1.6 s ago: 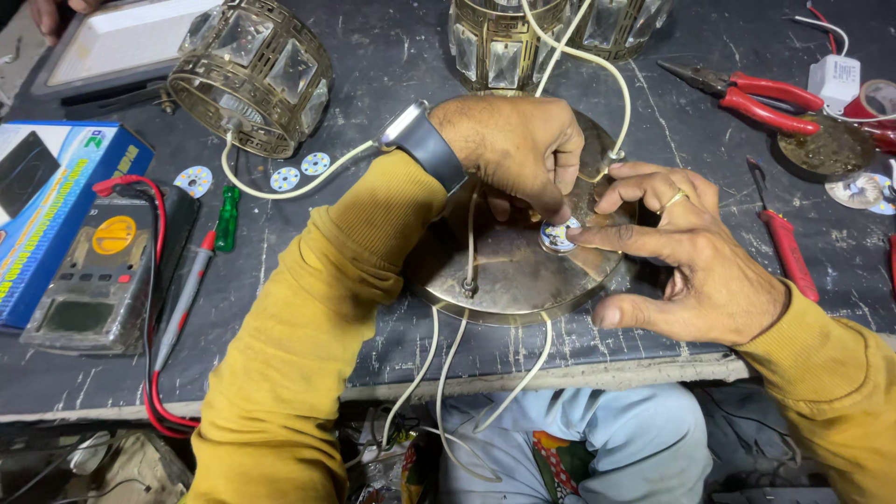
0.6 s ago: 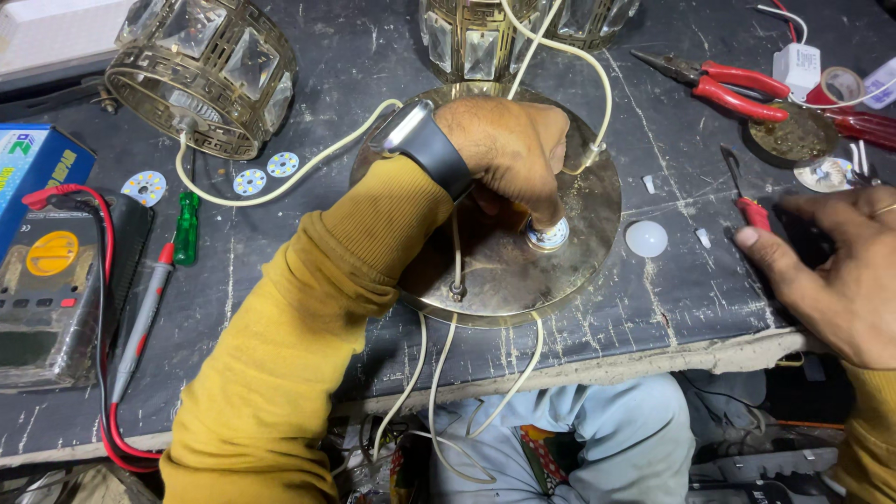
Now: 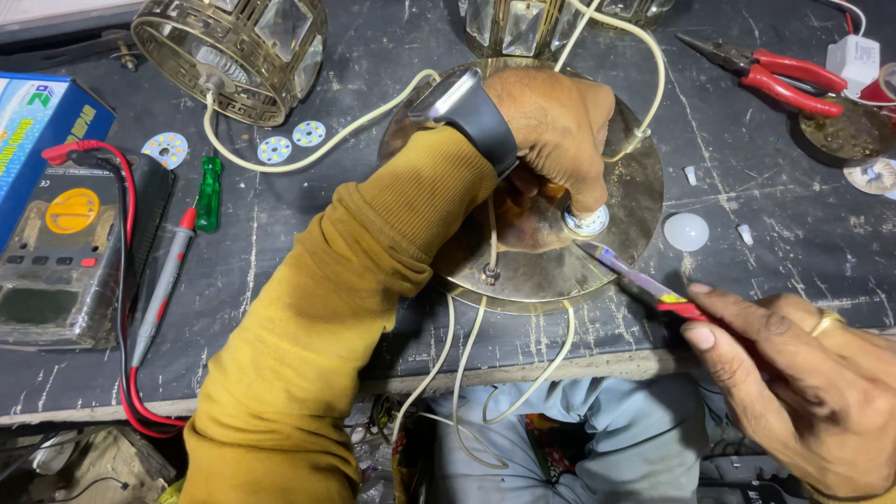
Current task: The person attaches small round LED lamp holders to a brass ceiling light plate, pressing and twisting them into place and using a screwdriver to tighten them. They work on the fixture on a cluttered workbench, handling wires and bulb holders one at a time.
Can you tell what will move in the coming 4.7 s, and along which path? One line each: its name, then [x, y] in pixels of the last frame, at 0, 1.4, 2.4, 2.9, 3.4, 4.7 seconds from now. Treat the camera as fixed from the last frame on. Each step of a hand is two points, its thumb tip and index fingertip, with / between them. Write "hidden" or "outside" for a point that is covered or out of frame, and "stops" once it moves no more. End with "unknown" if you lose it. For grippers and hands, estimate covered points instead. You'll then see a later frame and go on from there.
red-handled craft knife: [678, 304] [613, 280] [687, 274] [668, 263] [670, 257] [703, 254]
right hand: [719, 331]/[724, 289] [630, 311]/[633, 265] [699, 308]/[713, 264] [689, 301]/[691, 254] [689, 301]/[687, 252] [733, 301]/[737, 251]

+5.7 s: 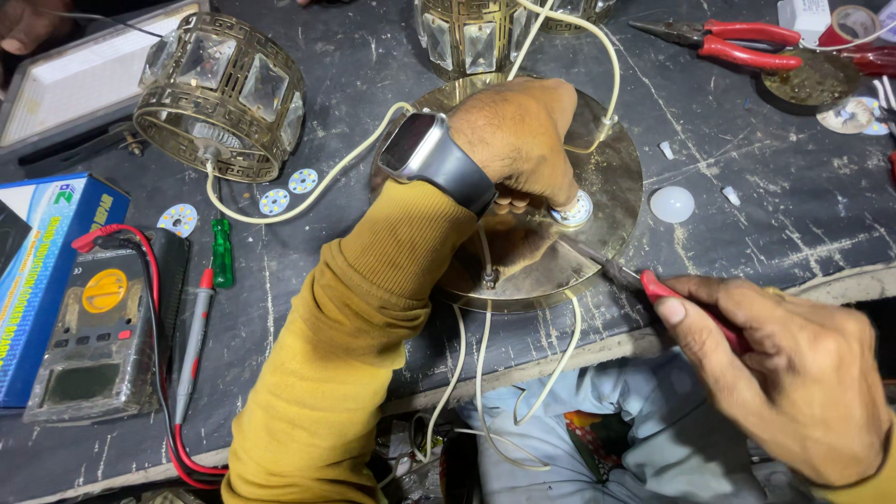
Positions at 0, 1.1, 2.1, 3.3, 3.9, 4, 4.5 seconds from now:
red-handled craft knife: [654, 286] [607, 280] [590, 274] [599, 280] [664, 235] stops
left hand: [564, 212]/[535, 146] [548, 204]/[532, 165] [543, 197]/[534, 165] [558, 218]/[527, 128] [562, 213]/[527, 144] stops
right hand: [672, 312]/[677, 277] [628, 338]/[610, 286] [606, 326]/[590, 277] [620, 324]/[608, 283] [685, 278]/[674, 234] [685, 278]/[670, 233] [690, 276]/[664, 231]

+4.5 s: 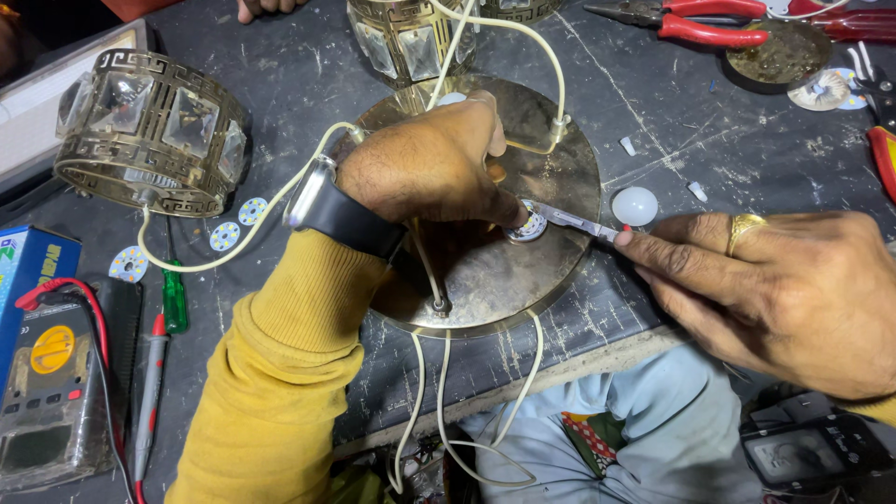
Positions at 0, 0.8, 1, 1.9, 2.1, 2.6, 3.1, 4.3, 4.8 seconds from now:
red-handled craft knife: [619, 237] [618, 239] [631, 232] [588, 259] [588, 258] [783, 178] [745, 167] [746, 174] [750, 173]
left hand: [519, 224]/[484, 154] [521, 224]/[477, 184] [521, 226]/[475, 180] [522, 227]/[476, 185] [519, 231]/[469, 196] [519, 229]/[481, 174] [518, 221]/[490, 170] [515, 125]/[489, 171] [497, 46]/[489, 63]
right hand: [651, 285]/[619, 240] [690, 326]/[612, 249] [669, 309]/[622, 243] [672, 337]/[590, 274] [655, 324]/[592, 259] [772, 219]/[789, 173] [743, 178]/[765, 158] [763, 179]/[772, 162] unknown

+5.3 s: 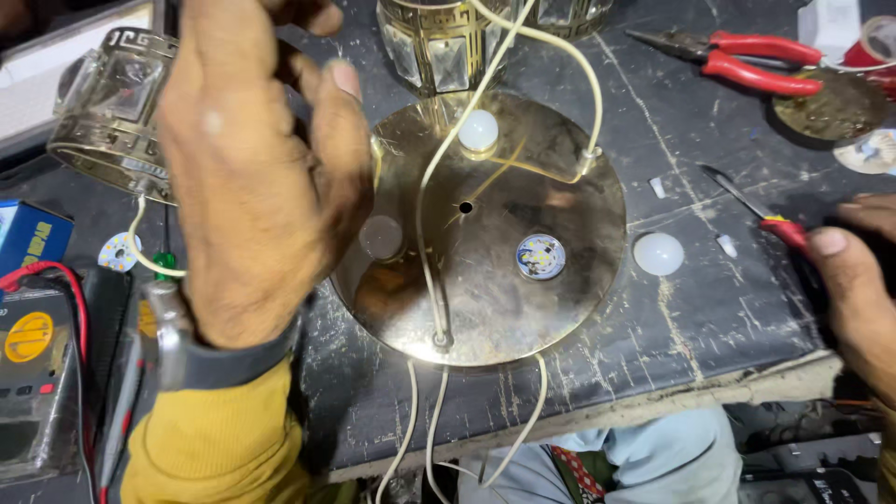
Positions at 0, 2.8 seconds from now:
white plastic dome diffuser: [658, 253] [555, 250]
right hand: [819, 244]/[842, 234] [579, 276]/[522, 238]

